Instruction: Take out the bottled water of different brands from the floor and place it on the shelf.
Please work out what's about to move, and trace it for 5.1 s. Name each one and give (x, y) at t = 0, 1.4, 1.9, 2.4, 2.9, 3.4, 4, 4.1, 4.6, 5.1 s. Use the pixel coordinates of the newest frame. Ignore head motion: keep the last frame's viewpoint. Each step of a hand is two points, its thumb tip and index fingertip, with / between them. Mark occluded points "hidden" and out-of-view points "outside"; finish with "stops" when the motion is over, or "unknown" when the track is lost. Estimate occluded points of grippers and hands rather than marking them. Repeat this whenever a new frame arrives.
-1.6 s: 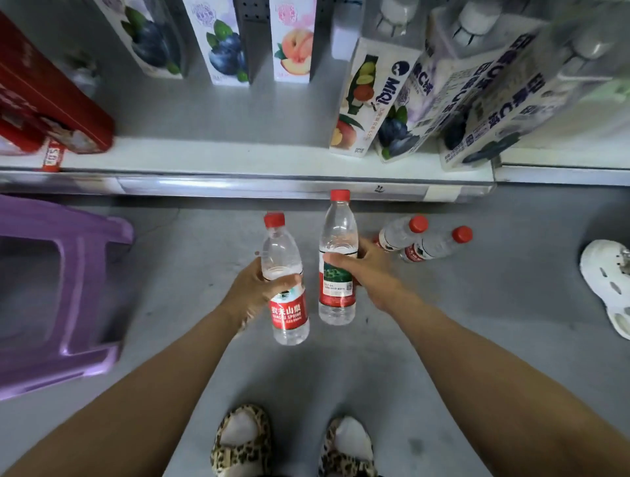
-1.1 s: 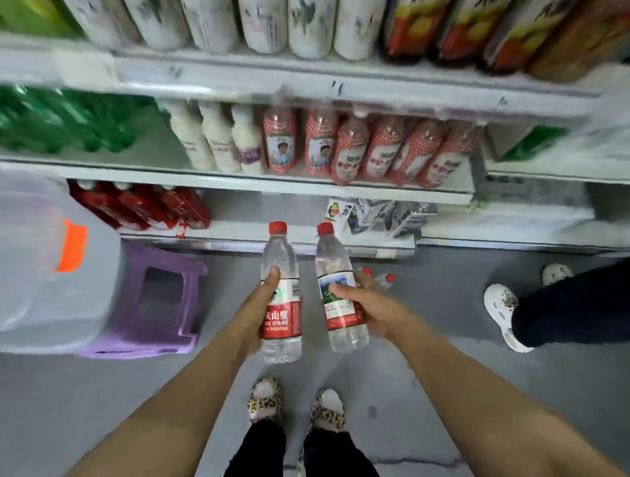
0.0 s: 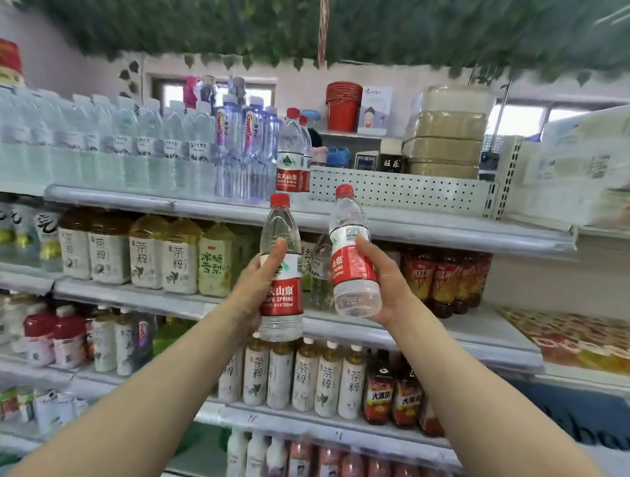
red-capped Nongfu Spring water bottle: (281, 270) (233, 224) (231, 226) (227, 226) (224, 224) (231, 227) (234, 236) (235, 237) (234, 234) (260, 214)
red-capped Nongfu Spring water bottle: (351, 253) (283, 151) (283, 153) stops
left hand: (290, 244)/(288, 258) (233, 201)/(243, 207) (230, 203)/(243, 208) (226, 204)/(239, 209) (222, 202)/(235, 207) (231, 206)/(244, 212) (241, 227)/(244, 222) (242, 230)/(245, 223) (241, 226)/(245, 219) (264, 203)/(274, 209)
right hand: (348, 237)/(330, 249) (277, 159)/(300, 147) (279, 158)/(292, 149) (277, 159)/(289, 147) (279, 159)/(288, 147) (279, 160)/(287, 148) (277, 166)/(290, 153) (276, 165)/(289, 154) (279, 162)/(299, 162) (258, 186)/(269, 179)

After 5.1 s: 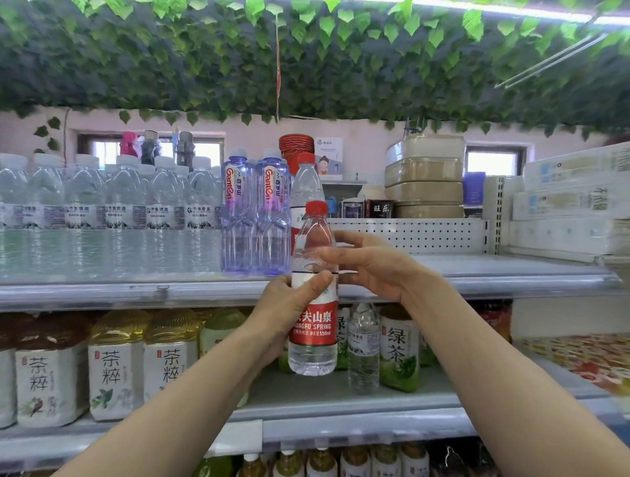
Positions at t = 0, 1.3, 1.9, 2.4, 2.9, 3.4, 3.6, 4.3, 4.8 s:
red-capped Nongfu Spring water bottle: (314, 291) (346, 220) (337, 221) (338, 219) (339, 217) (339, 217) (339, 217) hidden hidden
left hand: (337, 280)/(325, 281) (323, 241)/(257, 218) (325, 241)/(259, 218) (323, 240)/(257, 220) (333, 246)/(287, 211) (464, 311)/(418, 285) (508, 379)/(460, 356) outside outside
right hand: (317, 257)/(312, 243) (333, 209)/(344, 202) (332, 211)/(333, 209) (337, 210)/(353, 207) (386, 240)/(394, 215) (502, 310)/(494, 277) (545, 373)/(530, 336) outside outside

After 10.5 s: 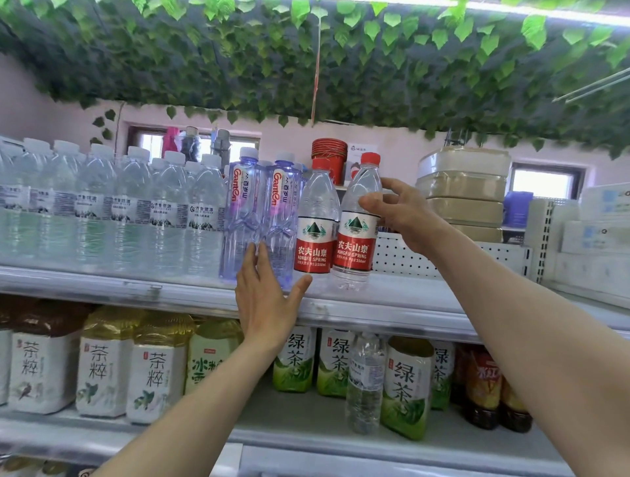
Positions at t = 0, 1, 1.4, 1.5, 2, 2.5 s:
left hand: (306, 271)/(257, 239) (313, 272)/(259, 243) (313, 273)/(258, 244) (314, 273)/(258, 243) (313, 274)/(257, 244) (304, 289)/(258, 247)
right hand: (360, 203)/(365, 185) (350, 231)/(362, 184) (348, 236)/(363, 191) (349, 235)/(364, 191) (351, 237)/(359, 227) (342, 288)/(353, 277)

